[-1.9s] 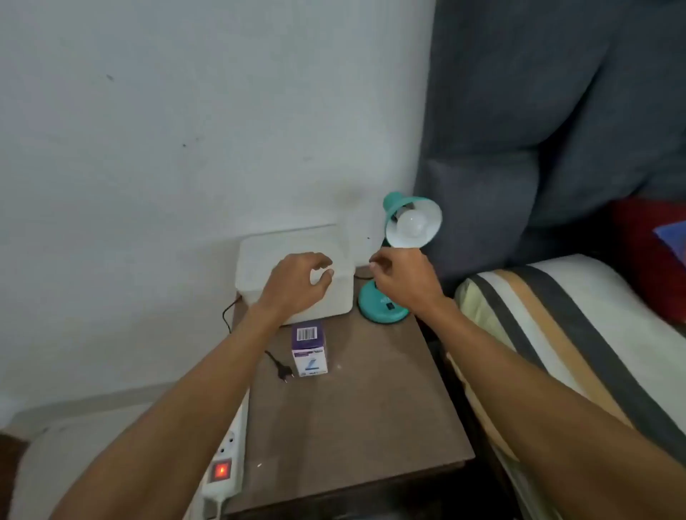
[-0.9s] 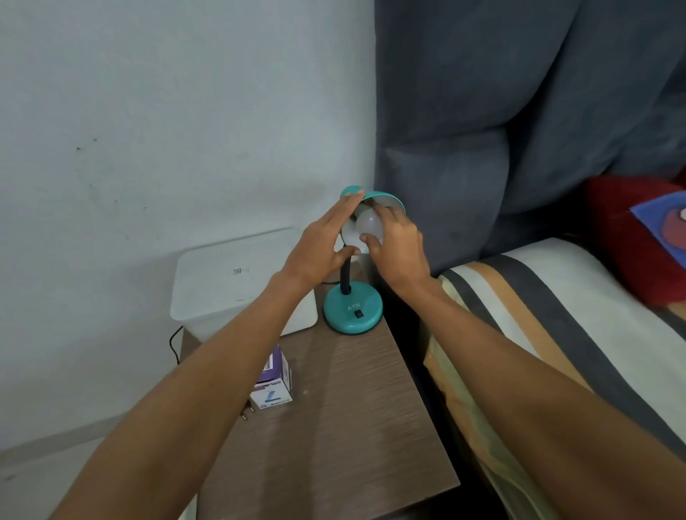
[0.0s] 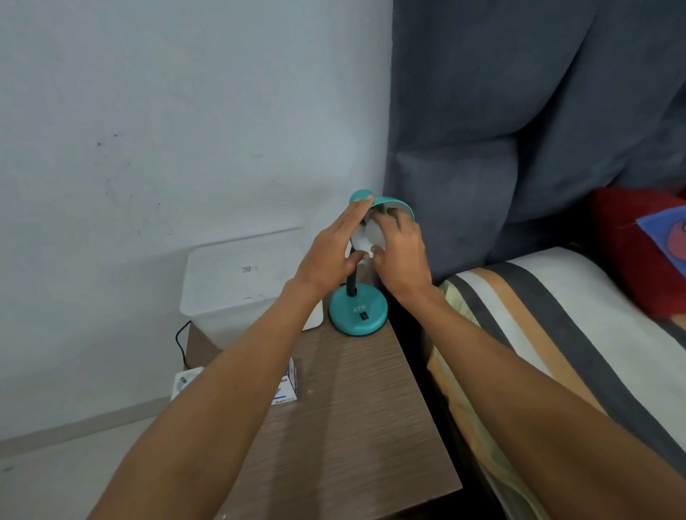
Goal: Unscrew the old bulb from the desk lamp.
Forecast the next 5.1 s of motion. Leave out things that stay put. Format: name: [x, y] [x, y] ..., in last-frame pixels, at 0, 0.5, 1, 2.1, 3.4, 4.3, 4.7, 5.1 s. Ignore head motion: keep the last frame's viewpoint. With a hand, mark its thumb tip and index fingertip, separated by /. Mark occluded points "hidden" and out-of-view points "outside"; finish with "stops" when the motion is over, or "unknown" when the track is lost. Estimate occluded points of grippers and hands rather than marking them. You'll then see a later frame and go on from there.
right hand: [376, 249]/[377, 210] [370, 241]/[386, 208] [372, 244]/[388, 213] [372, 238]/[395, 210] [371, 239]/[390, 215] [374, 247]/[387, 214] [366, 237]/[381, 210] [372, 244]/[389, 213]

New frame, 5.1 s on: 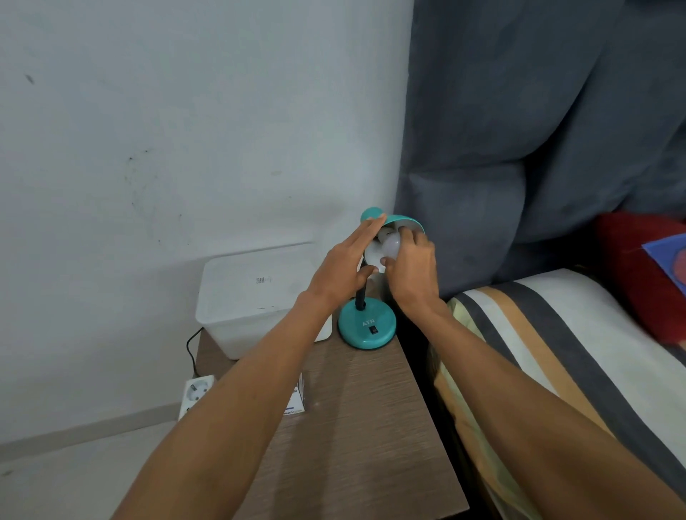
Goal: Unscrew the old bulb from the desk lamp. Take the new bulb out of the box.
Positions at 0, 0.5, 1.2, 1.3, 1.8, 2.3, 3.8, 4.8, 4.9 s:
white light bulb: [391, 246] [392, 247] [389, 246] [391, 244] [392, 247] [391, 245] [331, 380] hidden hidden
purple and white bulb carton: [296, 398] [296, 398] [296, 398] [296, 398] [296, 398] [296, 398] [278, 393] [281, 388] [281, 388]
left hand: [373, 273]/[384, 216] [374, 273]/[384, 216] [374, 271]/[380, 216] [375, 270]/[380, 216] [376, 271]/[383, 216] [376, 269]/[381, 217] [294, 402]/[260, 352] stops
right hand: [384, 261]/[402, 231] [385, 255]/[394, 231] [383, 255]/[393, 229] [385, 257]/[399, 226] [390, 262]/[395, 229] [395, 263]/[398, 227] [338, 384]/[347, 348] [286, 371]/[280, 359] [287, 375]/[279, 363]

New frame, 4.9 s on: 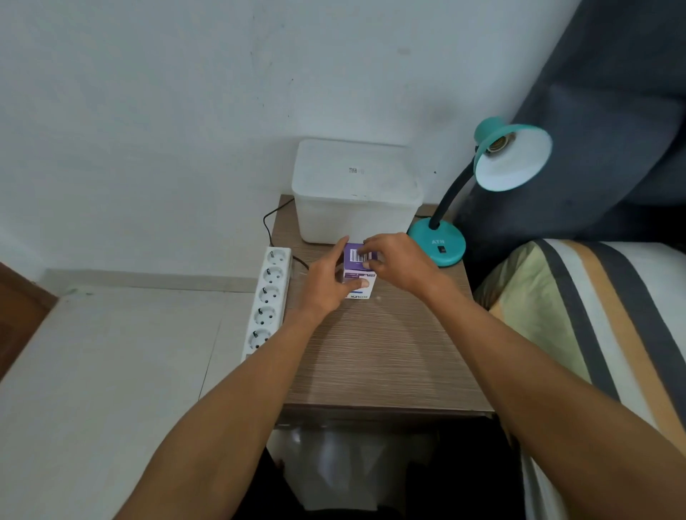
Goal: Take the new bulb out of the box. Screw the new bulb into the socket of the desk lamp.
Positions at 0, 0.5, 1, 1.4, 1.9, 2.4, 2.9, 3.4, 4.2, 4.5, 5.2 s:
white light bulb: hidden hidden [366, 261] [366, 261] [366, 256] [363, 236] [390, 257] [392, 276] [387, 285] [401, 278] [443, 249]
purple and white bulb carton: [359, 270] [359, 270] [361, 271] [359, 271] [359, 270] [358, 271] [359, 268] [361, 266] [362, 265] [361, 245] [403, 223]
left hand: [364, 285]/[344, 240] [366, 285]/[346, 240] [367, 284]/[347, 244] [363, 288]/[348, 236] [366, 286]/[346, 235] [364, 285]/[350, 236] [362, 287]/[346, 236] [362, 288]/[344, 235] [363, 282]/[353, 240] [360, 265]/[349, 226] [382, 260]/[362, 211]
right hand: [367, 260]/[360, 249] [364, 264]/[359, 254] [374, 220]/[380, 220] [367, 260]/[369, 248] [365, 258]/[367, 246] [364, 219]/[370, 210] [373, 229]/[382, 231] [386, 230]/[376, 240] [366, 256]/[381, 243] [398, 253]/[403, 247] [443, 239]/[456, 226]

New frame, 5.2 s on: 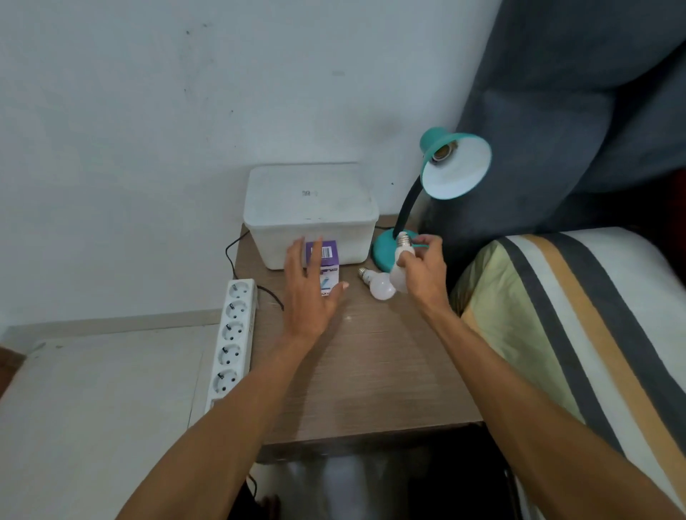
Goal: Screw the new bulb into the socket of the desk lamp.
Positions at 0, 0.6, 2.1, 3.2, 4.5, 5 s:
white light bulb: [402, 264] [460, 177] [455, 164] stops
left hand: [344, 281]/[316, 236] [435, 214]/[425, 135] [436, 196]/[440, 138] [442, 194]/[443, 138] [438, 193]/[440, 137] [436, 196]/[440, 138]
right hand: [400, 254]/[411, 238] [448, 187]/[464, 162] [444, 179]/[466, 147] [444, 173]/[466, 150] [439, 173]/[459, 145] [452, 162]/[468, 143]

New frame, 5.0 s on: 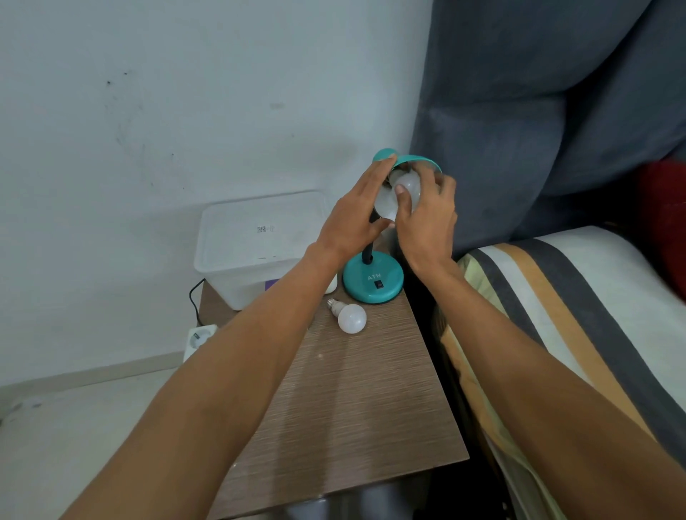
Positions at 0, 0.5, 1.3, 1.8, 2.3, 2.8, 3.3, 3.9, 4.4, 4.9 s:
right hand: [400, 187]/[416, 166] [399, 184]/[416, 168] [407, 180]/[426, 173] [399, 184]/[420, 178] [403, 179]/[422, 166] [401, 181]/[419, 168] [407, 178]/[422, 168] [395, 187]/[407, 167] [386, 196]/[411, 166] [387, 193]/[409, 169]

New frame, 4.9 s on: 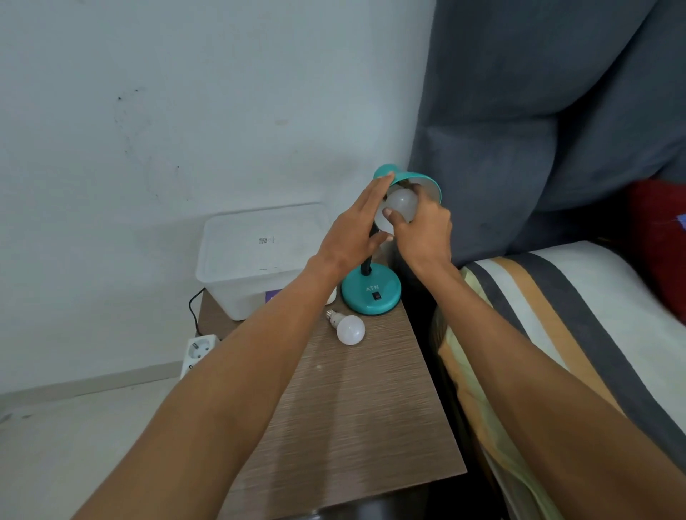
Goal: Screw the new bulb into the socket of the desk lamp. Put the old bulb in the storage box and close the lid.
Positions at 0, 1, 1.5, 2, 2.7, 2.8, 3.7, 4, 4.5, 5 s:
white storage box lid: [264, 240] [264, 240] [264, 240] [263, 236] [268, 293] [273, 319] [307, 435] stops
left hand: [388, 236]/[386, 179] [264, 253]/[229, 228] [246, 259]/[203, 233] [247, 253]/[200, 227] [248, 325]/[192, 284] [252, 353]/[195, 308] [288, 474]/[228, 423] [291, 461]/[228, 418] [252, 321]/[198, 294] [256, 274]/[212, 243]
right hand: [386, 208]/[408, 185] [298, 239]/[323, 210] [294, 247]/[324, 220] [290, 242]/[324, 216] [305, 304]/[338, 265] [312, 331]/[346, 289] [338, 448]/[371, 398] [339, 439]/[368, 395] [332, 340]/[344, 309] [331, 329]/[329, 312]

